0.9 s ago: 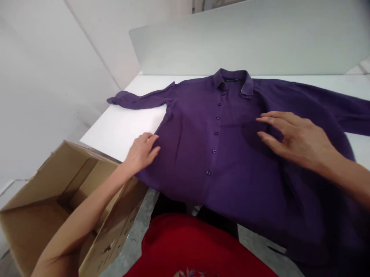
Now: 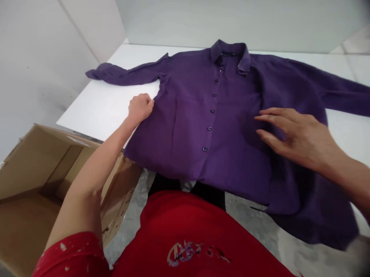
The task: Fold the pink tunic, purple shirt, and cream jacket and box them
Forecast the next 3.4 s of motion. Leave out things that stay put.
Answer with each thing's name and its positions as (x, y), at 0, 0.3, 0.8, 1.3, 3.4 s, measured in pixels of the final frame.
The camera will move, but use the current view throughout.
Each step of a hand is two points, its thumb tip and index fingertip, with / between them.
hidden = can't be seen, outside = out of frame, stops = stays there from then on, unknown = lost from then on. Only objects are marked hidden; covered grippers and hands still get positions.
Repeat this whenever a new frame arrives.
purple button-up shirt: (223, 117) (225, 116) (225, 116) (224, 116) (224, 106)
left hand: (153, 101)/(152, 103) (168, 118)/(169, 105) (190, 126)/(193, 114) (267, 153)/(259, 152) (288, 182)/(283, 170)
right hand: (260, 130)/(253, 119) (224, 147)/(213, 134) (260, 140)/(251, 130) (288, 151)/(286, 157) unknown

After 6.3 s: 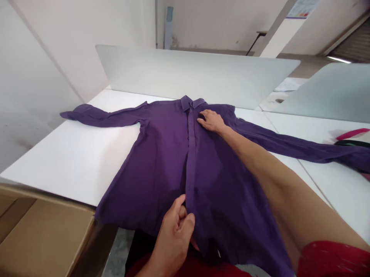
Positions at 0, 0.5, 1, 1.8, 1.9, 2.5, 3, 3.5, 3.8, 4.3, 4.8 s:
purple button-up shirt: (192, 158) (194, 159) (194, 159) (193, 156) (193, 156) (193, 156) (193, 156) (193, 162) (193, 164) (192, 165) (191, 168)
left hand: (198, 211)/(192, 195) (198, 222)/(198, 208) (198, 223)/(201, 210) (186, 230)/(188, 206) (184, 231)/(187, 208) (173, 245)/(175, 235) (175, 244)/(170, 237) (172, 249)/(174, 240) (172, 256)/(173, 246) (173, 254)/(172, 251) (174, 258)/(176, 266)
right hand: (198, 119)/(198, 114) (190, 122)/(189, 116) (187, 123)/(185, 119) (195, 126)/(199, 122) (201, 134)/(203, 124) (289, 220)/(279, 201) outside outside outside/(191, 267) (199, 274)/outside outside

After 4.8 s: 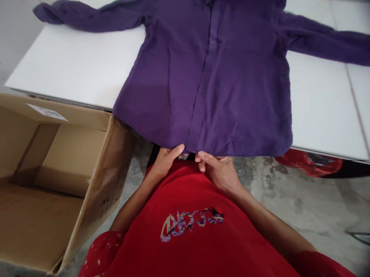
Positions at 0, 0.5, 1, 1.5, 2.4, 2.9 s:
purple button-up shirt: (208, 68) (208, 70) (205, 73) (203, 76) (203, 70) (218, 48)
left hand: (184, 146)/(184, 155) (185, 144)/(183, 155) (189, 147)/(184, 151) (185, 147)/(183, 149) (186, 139)/(185, 150) (183, 128)/(190, 117)

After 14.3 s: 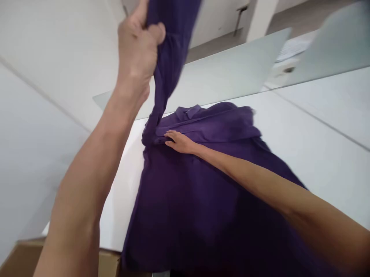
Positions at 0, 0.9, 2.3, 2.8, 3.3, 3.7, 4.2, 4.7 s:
purple button-up shirt: hidden (210, 186) (201, 175) (205, 169) (199, 172) (198, 169) stops
right hand: (166, 142)/(163, 138) (271, 138)/(282, 141) (244, 74)/(243, 43) (258, 86)/(267, 77) (262, 114)/(260, 109) (207, 115)/(200, 115) (198, 121)/(196, 120) (196, 120)/(196, 122)

